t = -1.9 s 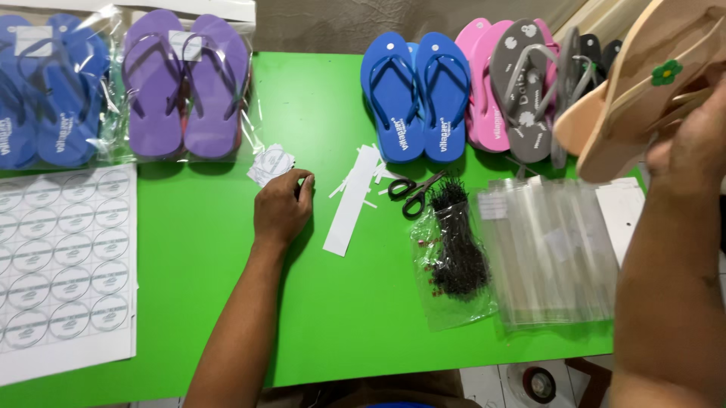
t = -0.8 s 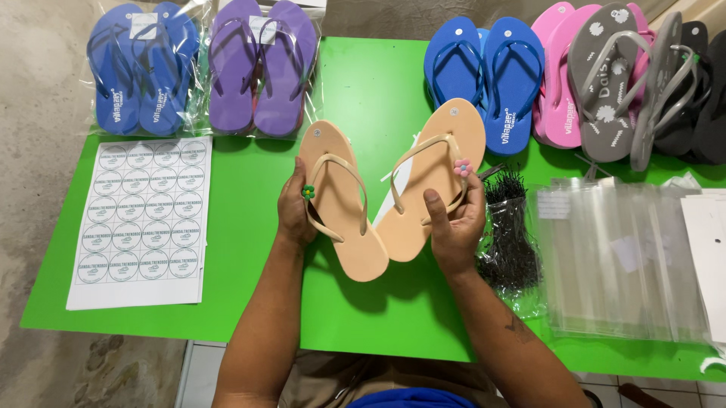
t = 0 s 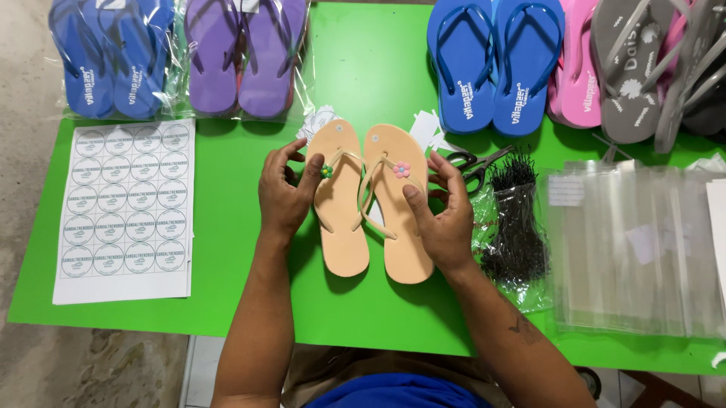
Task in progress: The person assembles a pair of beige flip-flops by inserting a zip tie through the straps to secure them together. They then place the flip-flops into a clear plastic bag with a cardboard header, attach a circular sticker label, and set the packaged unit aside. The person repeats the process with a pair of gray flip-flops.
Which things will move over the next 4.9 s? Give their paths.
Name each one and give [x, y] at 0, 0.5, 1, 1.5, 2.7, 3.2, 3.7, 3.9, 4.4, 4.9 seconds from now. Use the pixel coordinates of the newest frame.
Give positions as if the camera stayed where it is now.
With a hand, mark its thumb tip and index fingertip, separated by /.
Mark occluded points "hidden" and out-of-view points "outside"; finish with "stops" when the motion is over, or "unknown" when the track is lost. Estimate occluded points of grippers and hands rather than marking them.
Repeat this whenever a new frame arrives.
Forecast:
beige flip-flop with green flower: [339, 198] [336, 200] [310, 200] [344, 228] [350, 235] [343, 233] [311, 221] [343, 221] [353, 228] [353, 228]
left hand: [321, 161]/[304, 144] [323, 167]/[302, 152] [303, 165]/[292, 143] [364, 202]/[381, 186] [354, 212]/[379, 198] [360, 211]/[380, 198] [307, 177]/[315, 159] [331, 182]/[326, 169] [312, 167]/[308, 164] [303, 161]/[301, 160]
right hand: [411, 189]/[432, 156] [410, 190]/[429, 164] [411, 188]/[437, 160] [418, 198]/[424, 164] [407, 203]/[421, 172] [415, 200]/[422, 169] [448, 174]/[461, 153] [414, 185]/[438, 158] [431, 181]/[435, 163] [421, 191]/[434, 166]

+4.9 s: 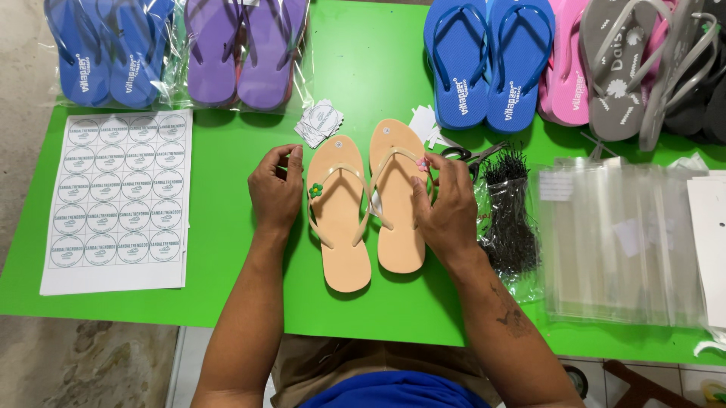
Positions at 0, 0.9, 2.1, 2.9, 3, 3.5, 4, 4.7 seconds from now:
thin black zip tie: hidden hidden hidden [524, 127] [527, 112] [534, 92] [515, 112] [433, 175]
left hand: [299, 149]/[298, 149] [325, 174]/[326, 165] [549, 282]/[542, 223] [549, 281]/[543, 226] [549, 282]/[543, 227] [546, 282]/[546, 228] [542, 278]/[546, 238] [358, 184]/[361, 182]
right hand: [416, 180]/[430, 156] [442, 259]/[446, 251] [486, 173]/[501, 163] [519, 112]/[518, 115] [531, 100]/[529, 104] [533, 100]/[526, 105] [525, 114]/[519, 119] [462, 156]/[457, 158]

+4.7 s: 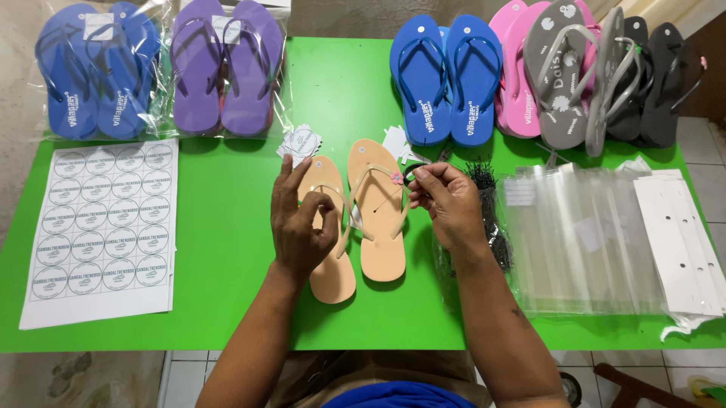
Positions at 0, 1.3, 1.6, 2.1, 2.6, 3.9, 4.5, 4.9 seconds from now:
thin black zip tie: [399, 190] [357, 207] [347, 204] stops
right hand: [424, 171]/[420, 173] [380, 197]/[379, 197] [371, 198]/[370, 197] [365, 201]/[365, 199] [361, 204]/[358, 202] [350, 208]/[348, 209] stops

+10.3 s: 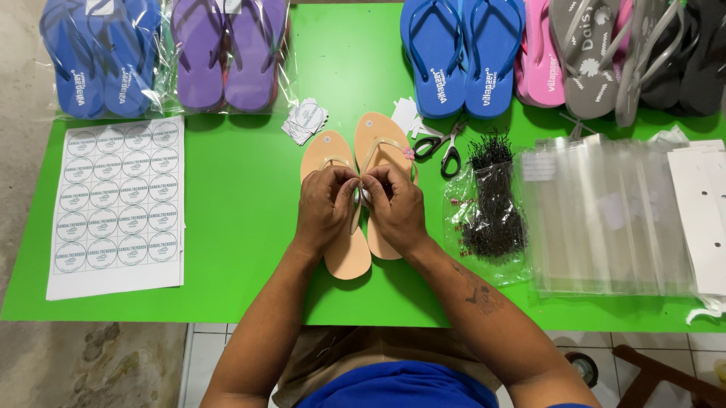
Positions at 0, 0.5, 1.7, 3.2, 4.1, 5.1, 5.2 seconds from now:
beige flip-flop with green flower: [337, 205] [337, 205] [337, 205] [310, 178] [319, 188] stops
beige flip-flop with pink flower: [383, 186] [383, 186] [383, 186] [410, 161] [375, 183] stops
thin black zip tie: [360, 181] [360, 179] [339, 188] stops
left hand: [357, 181]/[352, 180] [355, 180]/[351, 176] [334, 172]/[328, 163] [280, 155]/[280, 143] [271, 148]/[277, 142] stops
right hand: [365, 178]/[367, 180] [367, 176]/[368, 179] [384, 167]/[394, 153] [441, 141]/[440, 131] [390, 167]/[404, 147] stops

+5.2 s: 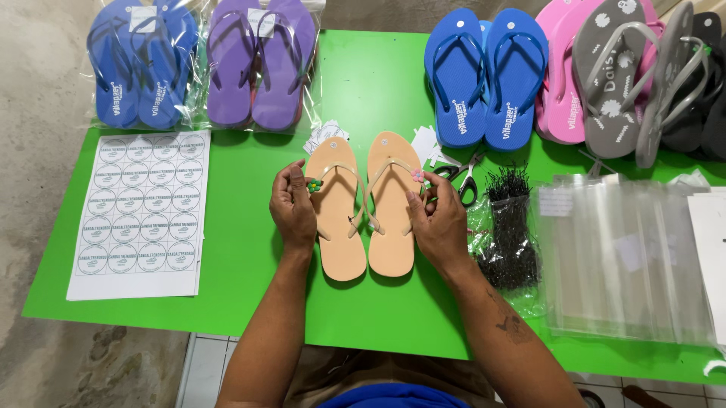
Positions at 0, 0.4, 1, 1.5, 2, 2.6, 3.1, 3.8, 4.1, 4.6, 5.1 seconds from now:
beige flip-flop with green flower: [337, 209] [337, 209] [337, 209] [337, 209] [341, 195] [345, 192] [339, 193] stops
beige flip-flop with pink flower: [392, 204] [392, 204] [392, 204] [395, 205] [400, 199] stops
left hand: [296, 170]/[304, 164] [297, 171]/[304, 164] [299, 172]/[305, 166] [312, 173]/[303, 162] [332, 180]/[311, 160] [348, 186]/[324, 162] [343, 188]/[320, 163] [342, 188]/[317, 162] [343, 188]/[319, 163] stops
right hand: [410, 194]/[422, 175] [409, 194]/[422, 175] [410, 193]/[423, 177] [420, 191]/[424, 177] [427, 184]/[427, 171] [423, 186]/[440, 164] [452, 196]/[460, 182] [528, 225]/[561, 218] [538, 222]/[559, 219] [536, 224]/[557, 221] [566, 219]/[570, 225]

